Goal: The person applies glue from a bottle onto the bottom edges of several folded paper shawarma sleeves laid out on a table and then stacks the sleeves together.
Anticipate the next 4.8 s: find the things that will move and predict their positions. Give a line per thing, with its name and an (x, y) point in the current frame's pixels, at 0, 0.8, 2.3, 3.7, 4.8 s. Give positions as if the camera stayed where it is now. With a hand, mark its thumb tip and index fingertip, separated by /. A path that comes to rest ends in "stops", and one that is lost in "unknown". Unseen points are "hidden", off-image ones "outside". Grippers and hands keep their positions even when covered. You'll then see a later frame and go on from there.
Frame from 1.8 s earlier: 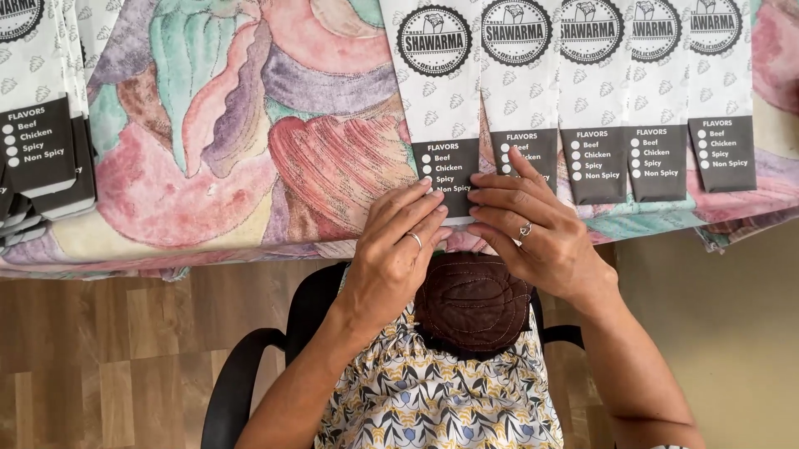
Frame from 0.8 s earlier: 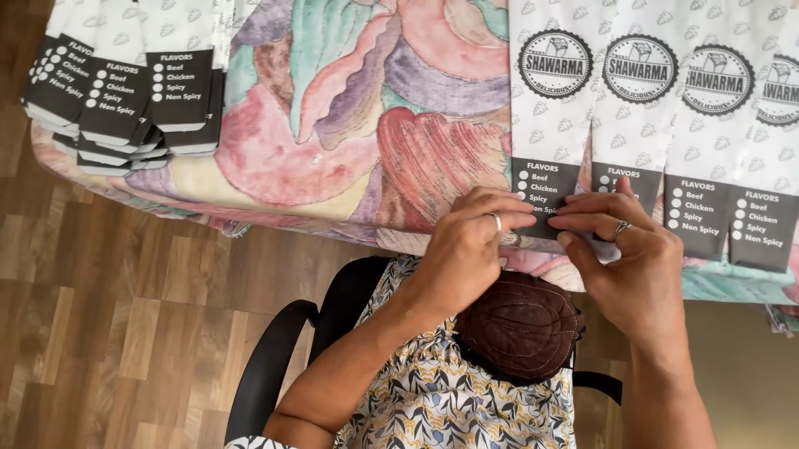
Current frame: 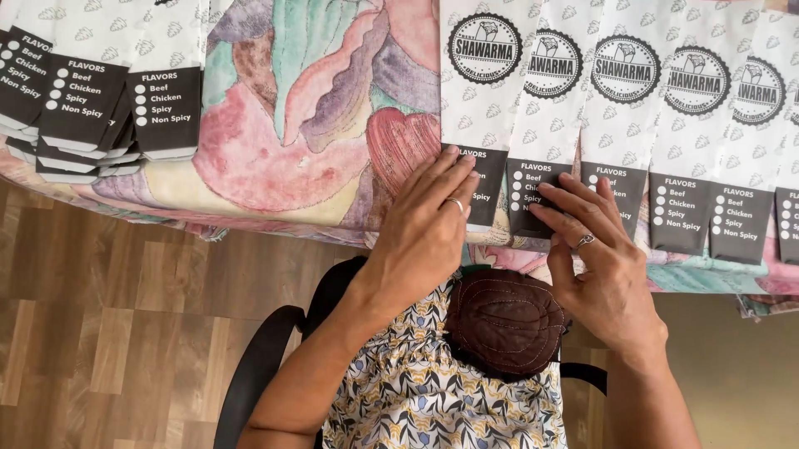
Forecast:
paper shawarma sleeve: (478, 97) (491, 106) stops
paper shawarma sleeve: (169, 25) (169, 25) (417, 95) stops
paper shawarma sleeve: hidden hidden (151, 54) (196, 73) (348, 93)
left hand: (463, 207)/(477, 177) (480, 229)/(479, 220) (421, 199)/(419, 177) (284, 155)/(227, 96) (348, 228)/(343, 218)
right hand: (562, 237)/(531, 210) (502, 231)/(504, 233) (506, 228)/(483, 209) (440, 225)/(417, 209) (365, 229)/(366, 221)

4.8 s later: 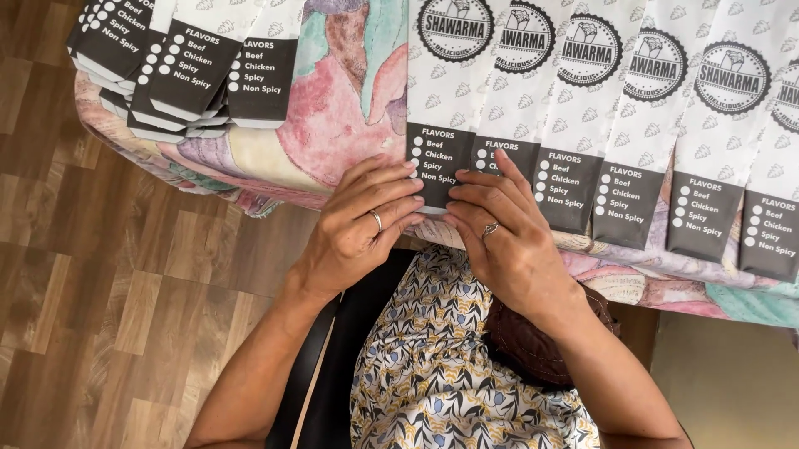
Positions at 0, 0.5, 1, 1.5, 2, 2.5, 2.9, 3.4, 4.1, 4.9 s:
paper shawarma sleeve: (275, 12) (275, 12) (299, 15) (385, 59) (380, 59) (382, 64) (386, 63) (392, 59) stops
paper shawarma sleeve: hidden hidden hidden (262, 21) (262, 21) (262, 21) (284, 25) (315, 40) (309, 41) hidden
left hand: (425, 214)/(424, 203) (418, 193)/(418, 189) (354, 142)/(330, 91) (386, 179)/(379, 153) (356, 192)/(355, 184) (327, 175)/(357, 166) (306, 118)/(254, 53) (317, 137)/(317, 88) (293, 167)/(297, 157) (319, 160)/(340, 148)
right hand: (445, 216)/(447, 208) (446, 203)/(449, 201) (454, 207)/(435, 189) (451, 208)/(437, 187) (377, 197)/(383, 194) (386, 188)/(380, 183) (384, 189)/(376, 181) (386, 186)/(373, 172) (319, 169)/(323, 172) (362, 195)/(359, 184)

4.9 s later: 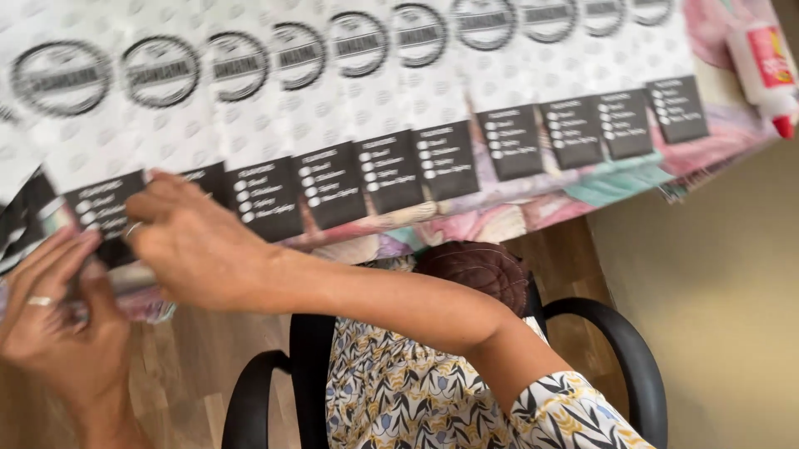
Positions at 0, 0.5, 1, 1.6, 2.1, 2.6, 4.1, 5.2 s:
white glue bottle with red nozzle: (764, 69) (762, 69) outside (776, 112) (783, 113) (790, 119) (748, 123) (670, 128)
left hand: (79, 255)/(95, 234) (389, 145)/(396, 125) (623, 123)/(627, 121) (620, 160)/(631, 117) (621, 155)/(632, 120) (634, 143)/(635, 117) (582, 143)/(581, 129) (557, 128)/(577, 124)
right hand: (168, 262)/(154, 254) (730, 76)/(755, 57) (778, 111)/outside (731, 136)/(779, 109) (745, 131)/(779, 119) (754, 136)/(798, 129) (717, 144)/(751, 129) (636, 153)/(674, 133)

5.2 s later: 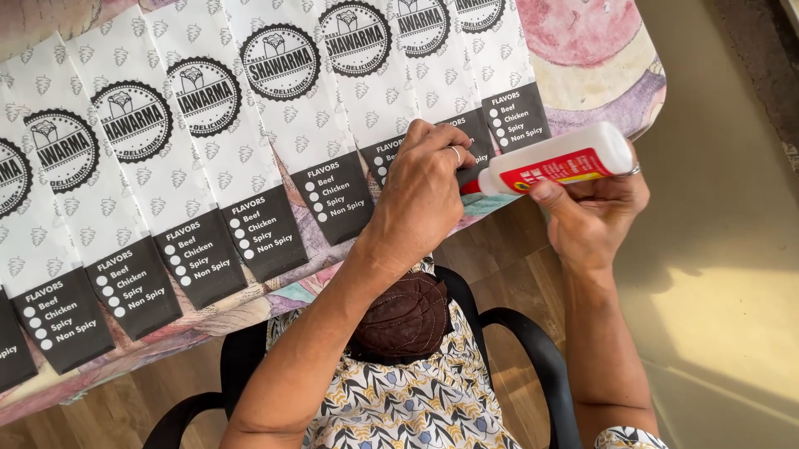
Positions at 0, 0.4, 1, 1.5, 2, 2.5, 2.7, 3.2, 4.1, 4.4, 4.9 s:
white glue bottle with red nozzle: (553, 163) (625, 148) (488, 181) (542, 171) (522, 174) (467, 179) (421, 191) (461, 179) (457, 189) (370, 206) (346, 223)
left hand: (446, 169)/(466, 160) (451, 165)/(471, 146) (405, 227)/(403, 174) (416, 206)/(405, 173) (391, 193)/(406, 187) (348, 235)/(338, 204) (350, 254)/(335, 201) (336, 230)/(331, 210) (272, 239)/(298, 207) (273, 275)/(258, 239) (271, 281)/(257, 244)
right hand: (535, 184)/(573, 155) (617, 161)/(649, 135) (472, 203)/(507, 161) (527, 193)/(565, 154) (505, 190)/(549, 158) (463, 210)/(514, 180) (409, 217)/(439, 172) (451, 204)/(483, 176) (447, 215)/(486, 164) (361, 234)/(386, 193) (339, 250)/(363, 202)

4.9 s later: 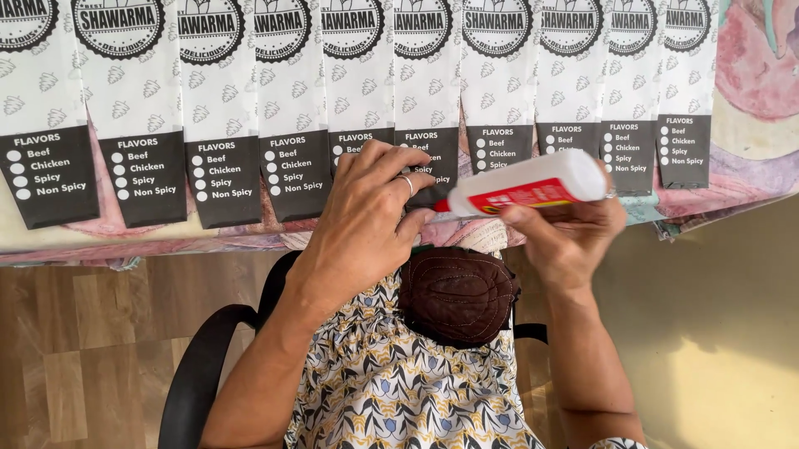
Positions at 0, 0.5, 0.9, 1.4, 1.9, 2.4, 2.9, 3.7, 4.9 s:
white glue bottle with red nozzle: (524, 187) (503, 184) (578, 183) (458, 180) (488, 181) (426, 185) (474, 176) (419, 178) (337, 182)
left hand: (425, 219)/(427, 179) (400, 196)/(431, 175) (403, 198)/(434, 172) (365, 231)/(354, 186) (362, 220)/(354, 191) (321, 220)/(355, 186) (303, 199)/(301, 190) (307, 223)/(300, 193) (236, 233)/(222, 204)
right hand: (508, 210)/(549, 173) (485, 205)/(525, 175) (568, 207)/(615, 175) (440, 205)/(478, 169) (476, 206)/(522, 171) (411, 211)/(455, 172) (460, 204)/(504, 164) (404, 204)/(436, 172) (323, 208)/(366, 168)

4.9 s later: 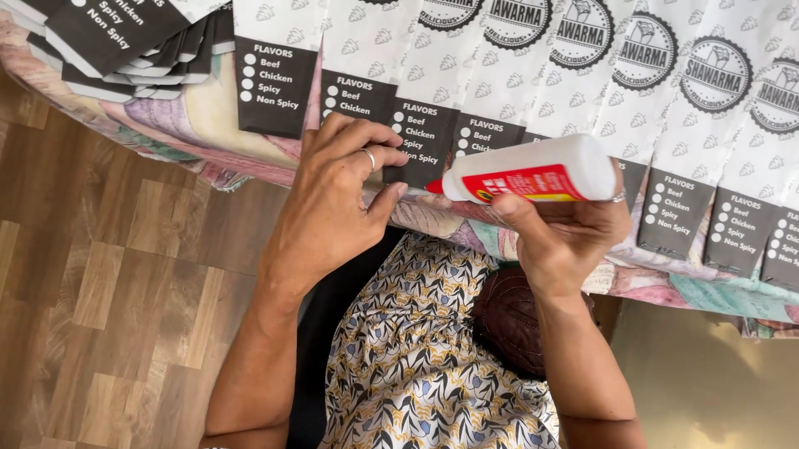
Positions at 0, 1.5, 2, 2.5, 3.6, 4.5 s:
white glue bottle with red nozzle: (524, 175) (556, 166) (397, 123) (469, 140) (361, 95) (360, 101)
left hand: (403, 191)/(404, 160) (354, 144)/(346, 128) (329, 175)/(336, 138) (342, 164)/(344, 144) (257, 141)/(254, 114) (278, 131)/(257, 124)
right hand: (501, 195)/(559, 171) (530, 193)/(592, 172) (374, 153)/(411, 119) (441, 166)/(475, 171) (335, 126)/(383, 85) (337, 129)/(381, 95)

